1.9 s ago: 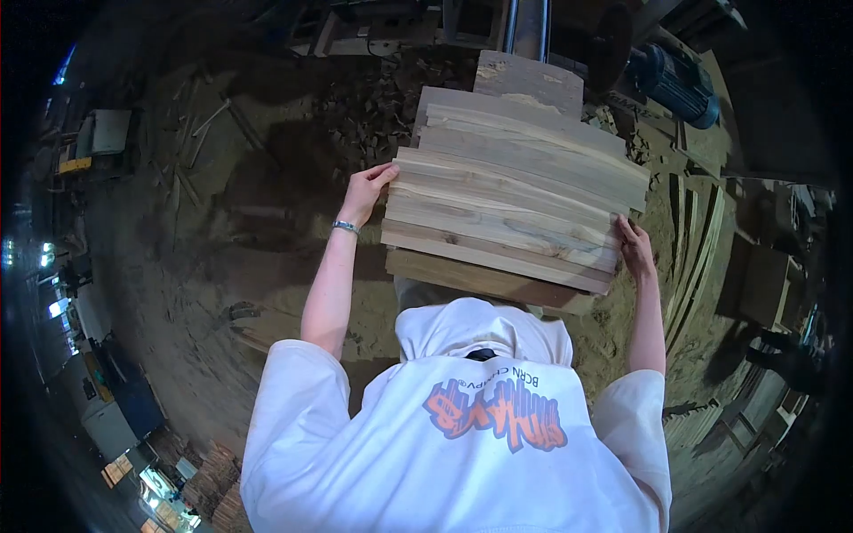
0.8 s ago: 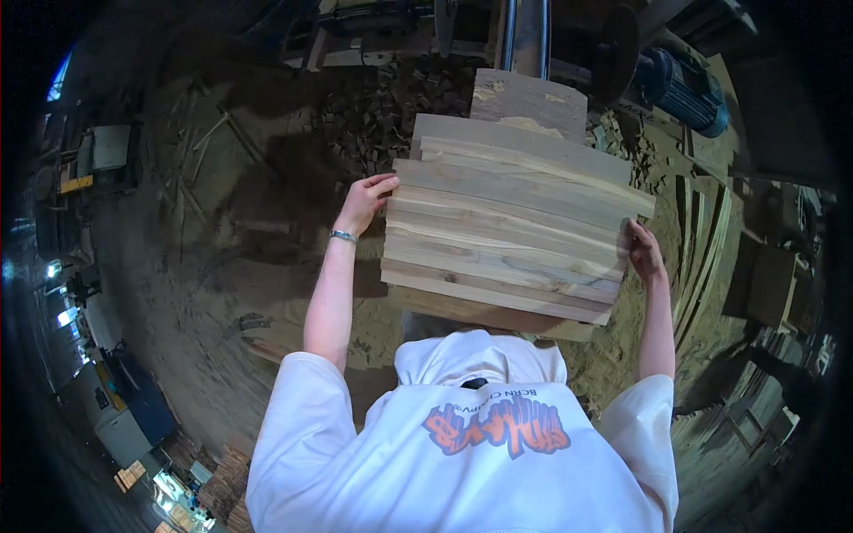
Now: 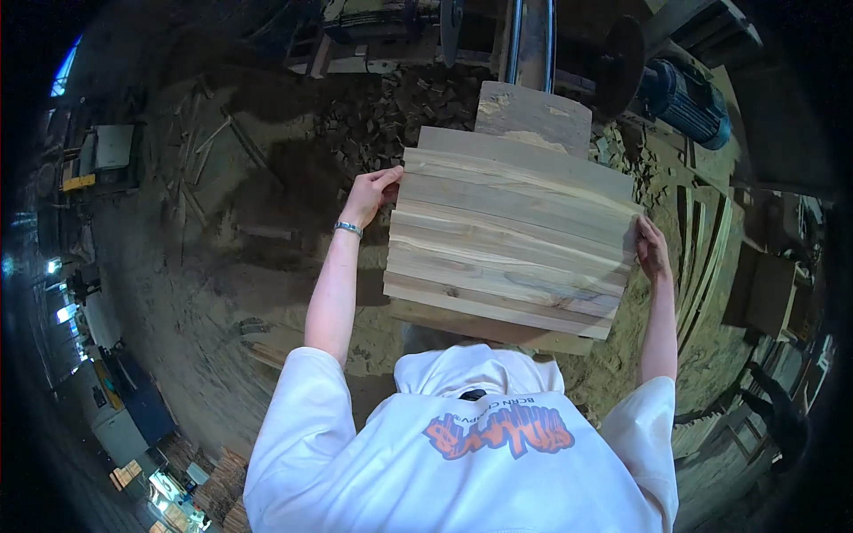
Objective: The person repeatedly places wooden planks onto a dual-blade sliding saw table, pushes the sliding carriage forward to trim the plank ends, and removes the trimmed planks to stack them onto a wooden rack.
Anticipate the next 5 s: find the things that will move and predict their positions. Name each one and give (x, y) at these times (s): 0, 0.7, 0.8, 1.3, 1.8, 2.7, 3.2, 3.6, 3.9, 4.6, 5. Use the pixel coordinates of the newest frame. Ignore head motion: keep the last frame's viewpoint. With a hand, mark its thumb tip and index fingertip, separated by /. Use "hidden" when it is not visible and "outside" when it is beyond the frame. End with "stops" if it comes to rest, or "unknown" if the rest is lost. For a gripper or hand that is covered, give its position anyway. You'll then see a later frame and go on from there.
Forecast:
wooden sliding saw carriage: (533, 117) (533, 117) (533, 117) (533, 117) (533, 117) (535, 105) (541, 1) outside outside outside outside
bundle of pale wooden planks: (517, 193) (518, 194) (518, 195) (520, 199) (520, 199) (522, 186) (541, 54) (538, 29) (540, 19) outside outside
bundle of pale wooden planks: (507, 273) (508, 274) (508, 275) (512, 285) (501, 307) (498, 292) (529, 90) (527, 51) (529, 33) (535, 5) outside
left hand: (397, 170)/(404, 171) (402, 166)/(407, 165) (400, 167)/(405, 164) (385, 259)/(390, 248) (374, 281)/(372, 276) (534, 176)/(524, 147) (545, 30)/(539, 19) (544, 7)/outside outside outside outside
right hand: (643, 220)/(635, 213) (643, 210)/(629, 207) (638, 213)/(625, 211) (616, 294)/(605, 283) (605, 313)/(625, 305) (475, 300)/(497, 281) (507, 139)/(530, 116) (514, 101)/(533, 80) (517, 82)/(535, 61) (525, 49)/(538, 28) (527, 32)/(539, 12)

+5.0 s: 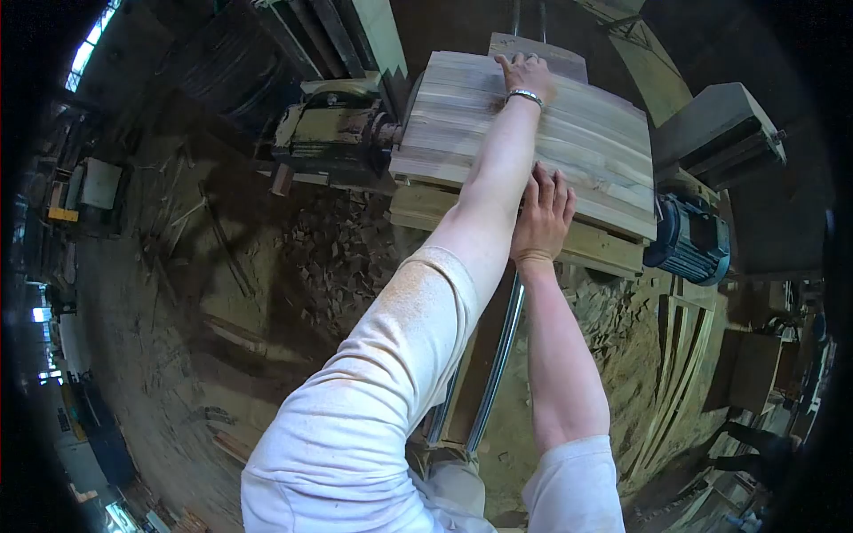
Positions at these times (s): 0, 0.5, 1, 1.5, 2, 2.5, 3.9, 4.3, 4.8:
wooden sliding saw carriage: (544, 51) (550, 45) (558, 151) (519, 373) (519, 373) (519, 373) hidden hidden hidden
bundle of pale wooden planks: (538, 107) (542, 94) (528, 212) (491, 370) (481, 401) (493, 403) outside outside outside
bundle of pale wooden planks: (530, 163) (546, 141) (524, 366) outside outside outside outside outside outside
left hand: (543, 77)/(536, 63) (546, 62)/(536, 49) (536, 181)/(528, 156) (499, 394)/(494, 361) (480, 416)/(480, 391) (476, 446)/(499, 398) outside outside outside
right hand: (507, 200)/(527, 169) (505, 178)/(530, 147) (462, 359)/(499, 331) (496, 467)/(525, 449) (503, 471)/(562, 444) (471, 517)/(470, 473) outside outside outside

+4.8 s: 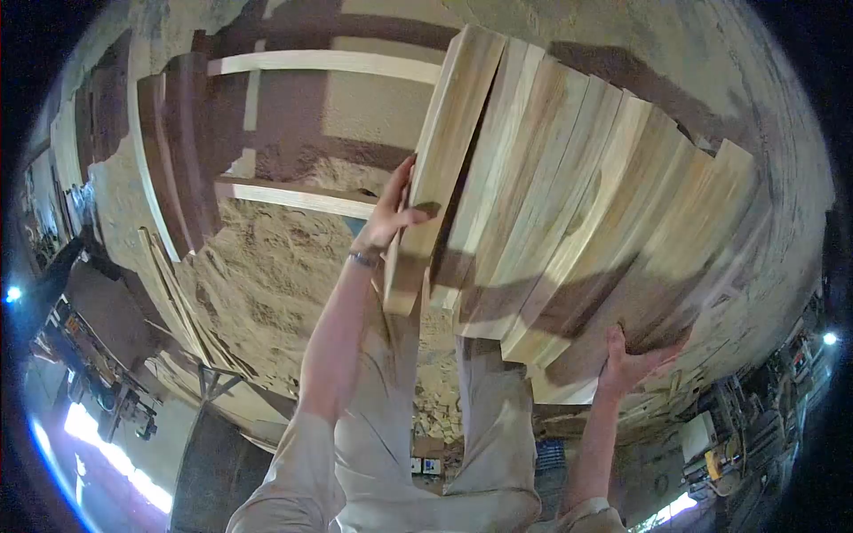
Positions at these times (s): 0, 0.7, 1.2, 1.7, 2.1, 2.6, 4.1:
bundle of pale wooden planks: (440, 167) (554, 237) (510, 191) (482, 201) (472, 192) (438, 176) (526, 235)
bundle of pale wooden planks: (646, 273) (477, 460) (663, 286) (653, 263) (649, 254) (650, 259) (639, 270)
left hand: (426, 217)/(410, 157) (506, 467)/(458, 289) (543, 270)/(447, 192) (512, 229)/(462, 184) (454, 200)/(403, 176) (435, 195)/(414, 137) (729, 164)/(706, 144)
right hand: (614, 320)/(690, 325) (500, 426)/(498, 337) (628, 328)/(684, 311) (621, 286)/(686, 296) (623, 286)/(685, 297) (623, 289)/(688, 297) (553, 357)/(536, 335)

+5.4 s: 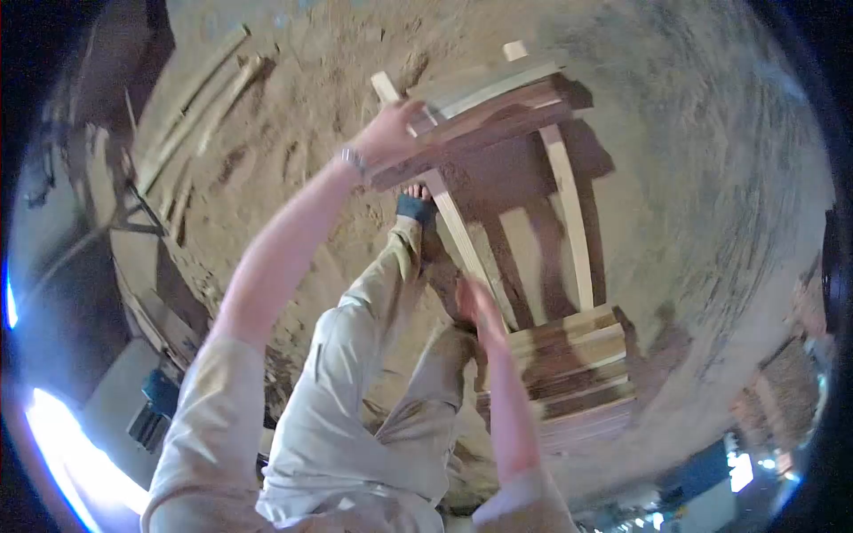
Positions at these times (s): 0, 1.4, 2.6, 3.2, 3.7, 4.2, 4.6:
bundle of brown and grey planks: (473, 109) (457, 132) (486, 145) (332, 337) outside outside outside
bundle of brown wooden planks: (482, 133) (514, 290) (540, 276) (545, 337) (468, 497) outside (251, 529)
left hand: (435, 145)/(419, 101) (464, 185)/(461, 134) (489, 184)/(477, 117) (299, 414)/(287, 312) outside/(281, 532) outside outside
right hand: (472, 282)/(464, 280) (533, 290)/(529, 265) (538, 255)/(566, 287) (549, 374)/(546, 352) outside/(482, 529) outside outside

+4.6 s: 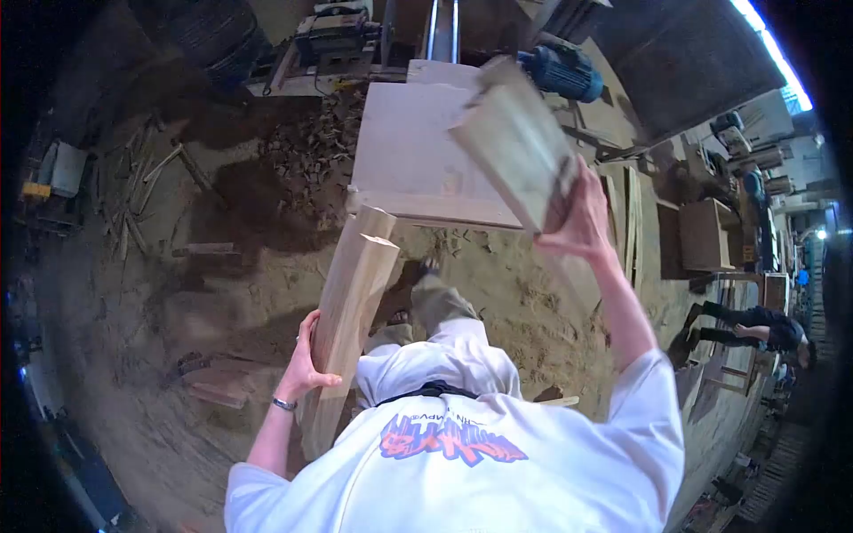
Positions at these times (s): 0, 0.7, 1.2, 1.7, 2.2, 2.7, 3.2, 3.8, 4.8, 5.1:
bundle of brown and grey planks: (346, 326) (374, 135) (453, 113) (444, 114) stops
bundle of brown wooden planks: (530, 173) (453, 161) (442, 161) (438, 162) (437, 167) (436, 166) (439, 167) (439, 170) (441, 165) (441, 163)
left hand: (344, 384)/(320, 310) (361, 173)/(338, 114) (453, 130)/(475, 91) (339, 152)/(336, 153) (348, 163)/(349, 175) (346, 137)/(344, 146) (352, 140)/(351, 148) (349, 146)/(349, 161) (351, 125)/(351, 133) (356, 117)/(351, 124)
right hand: (545, 233)/(583, 156) (427, 177)/(431, 125) (504, 180)/(514, 171) (535, 194)/(531, 200) (531, 180)/(526, 185) (529, 164)/(530, 181) (535, 168)/(526, 176) (535, 173)/(526, 182) (544, 142)/(537, 153) (529, 136)/(528, 142)

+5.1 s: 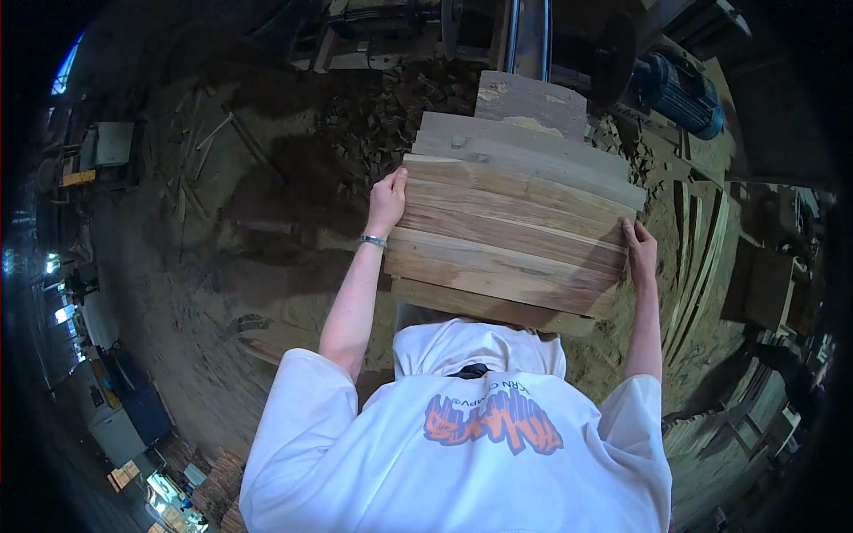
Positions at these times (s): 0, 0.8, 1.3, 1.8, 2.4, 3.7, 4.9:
wooden sliding saw carriage: (530, 104) (530, 104) (530, 104) (530, 104) (530, 104) (538, 10) outside
bundle of brown and grey planks: (520, 180) (524, 178) (526, 184) (537, 193) (519, 200) (530, 55) outside
bundle of brown wooden planks: (507, 260) (507, 253) (510, 256) (512, 266) (504, 249) (524, 123) (532, 41)
left hand: (405, 171)/(402, 170) (412, 143)/(410, 144) (409, 144)/(408, 143) (381, 226)/(383, 214) (402, 262)/(390, 239) (541, 43)/(534, 31) outside
right hand: (627, 222)/(624, 222) (636, 202)/(626, 200) (630, 201)/(623, 200) (606, 272)/(597, 269) (612, 283)/(601, 274) (505, 148)/(531, 123) (517, 54)/(540, 35)

